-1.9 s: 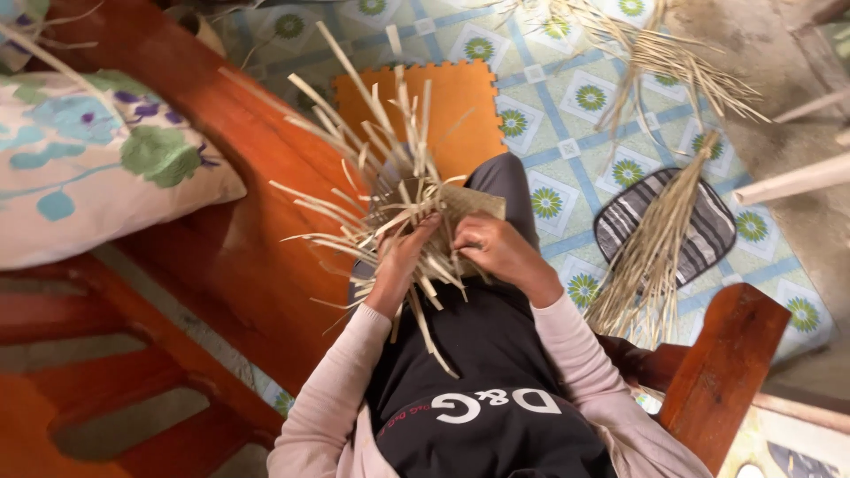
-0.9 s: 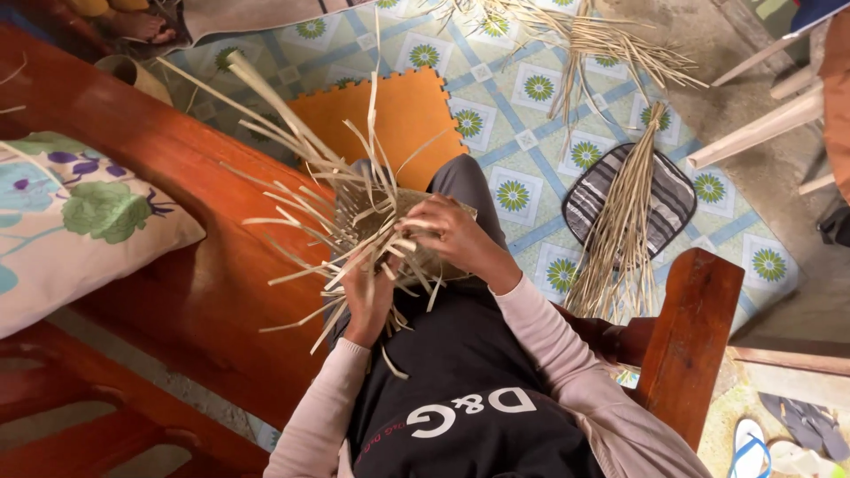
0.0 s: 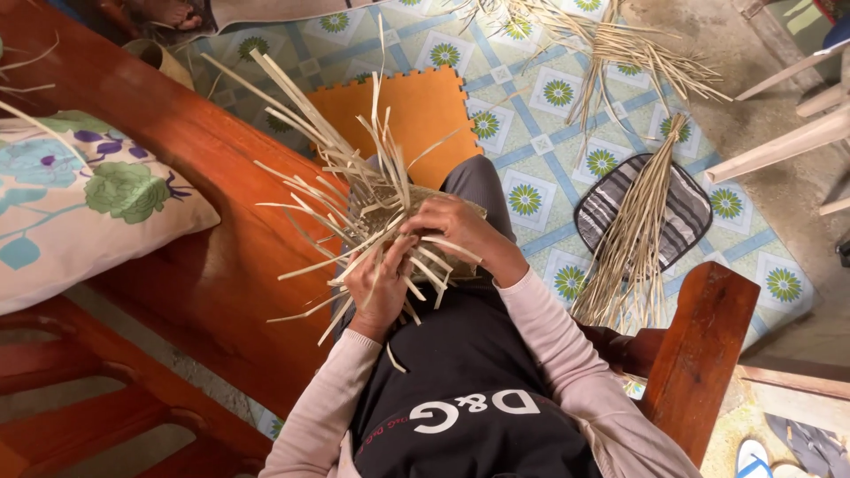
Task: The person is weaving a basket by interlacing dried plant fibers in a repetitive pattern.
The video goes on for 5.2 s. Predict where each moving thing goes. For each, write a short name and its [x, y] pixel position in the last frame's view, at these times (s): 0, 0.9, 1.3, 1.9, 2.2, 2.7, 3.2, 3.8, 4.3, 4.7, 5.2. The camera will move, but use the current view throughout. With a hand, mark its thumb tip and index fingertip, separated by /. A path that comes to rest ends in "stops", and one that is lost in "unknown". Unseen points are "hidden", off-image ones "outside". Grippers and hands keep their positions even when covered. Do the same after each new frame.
left hand: [407, 249]/[414, 238] [390, 232]/[387, 246] [386, 243]/[385, 255] [379, 249]/[380, 246] [377, 257]/[377, 253] [379, 250]/[382, 248] [383, 250]/[386, 249] [386, 250]/[386, 246] [384, 246]/[386, 242] [393, 245]/[389, 243] [392, 240]/[393, 237]
right hand: [408, 240]/[403, 232] [394, 237]/[392, 227] [388, 258]/[379, 236] [393, 260]/[377, 242] [380, 248]/[381, 242] [376, 252]/[376, 247] [380, 250]/[382, 233] [386, 248]/[380, 244] [393, 257]/[392, 252] [389, 236]/[386, 234] [412, 247]/[397, 247]

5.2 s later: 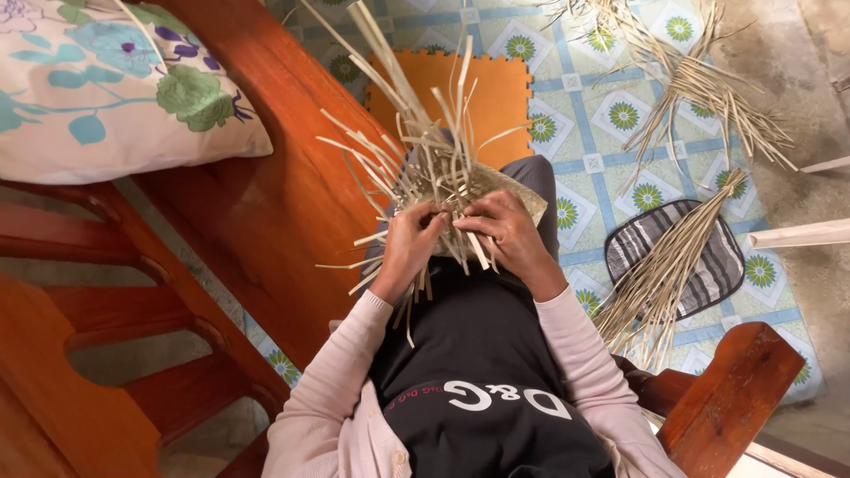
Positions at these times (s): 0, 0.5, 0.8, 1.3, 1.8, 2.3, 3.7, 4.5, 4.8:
left hand: [450, 215]/[450, 213] [457, 219]/[452, 222] [449, 219]/[442, 229] [455, 215]/[461, 220] [461, 216]/[462, 225] [469, 219]/[467, 215] [465, 210]/[462, 230] [430, 220]/[419, 223] [434, 222]/[425, 227]
right hand: [468, 228]/[454, 224] [457, 198]/[463, 197] [462, 213]/[472, 210] [459, 219]/[467, 213] [473, 219]/[467, 216] [467, 205]/[476, 200] [461, 238]/[473, 209] [461, 241]/[447, 210] [463, 240]/[452, 210]

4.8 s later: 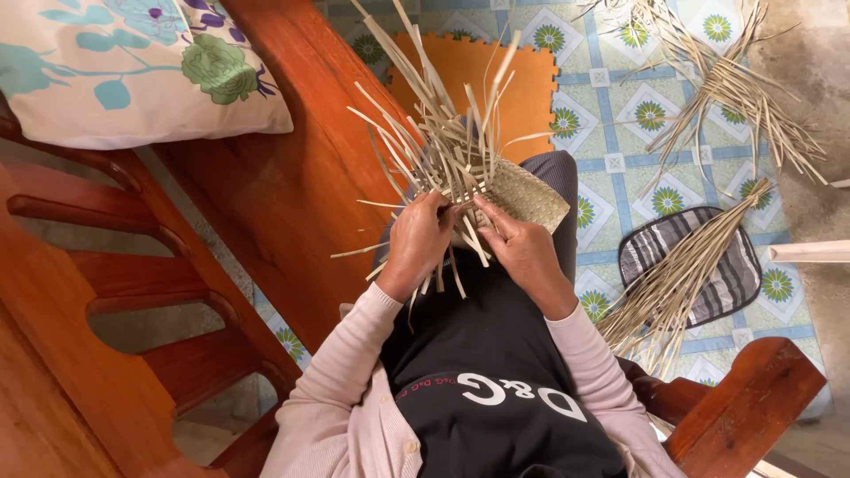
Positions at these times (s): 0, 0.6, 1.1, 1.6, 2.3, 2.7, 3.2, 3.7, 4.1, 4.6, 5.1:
left hand: [457, 208]/[447, 213] [471, 210]/[466, 214] [462, 206]/[469, 201] [474, 212]/[477, 206] [482, 214]/[480, 208] [479, 206]/[482, 209] [486, 206]/[486, 203] [484, 206]/[476, 217] [489, 214]/[484, 217] [493, 213]/[493, 206] [497, 204]/[493, 217]
right hand: [485, 229]/[477, 197] [473, 208]/[477, 202] [474, 233]/[472, 221] [476, 213]/[479, 205] [485, 197]/[492, 192] [509, 221]/[490, 218] [489, 200]/[494, 193] [498, 215]/[500, 207] [500, 204]/[492, 202] [496, 205]/[505, 195] [505, 241]/[502, 234]

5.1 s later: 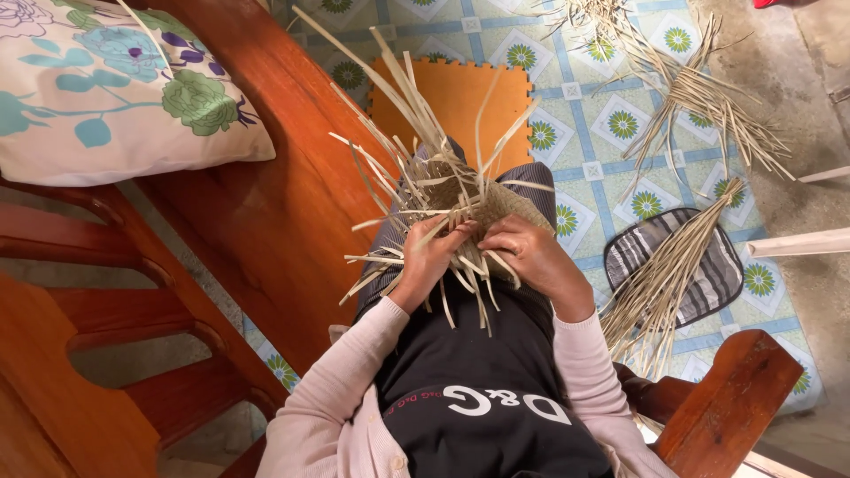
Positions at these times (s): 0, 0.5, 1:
left hand: [474, 218]/[471, 231] [475, 232]/[471, 224] [467, 222]/[456, 242]
right hand: [485, 254]/[481, 247] [478, 233]/[473, 213] [459, 254]/[477, 212]

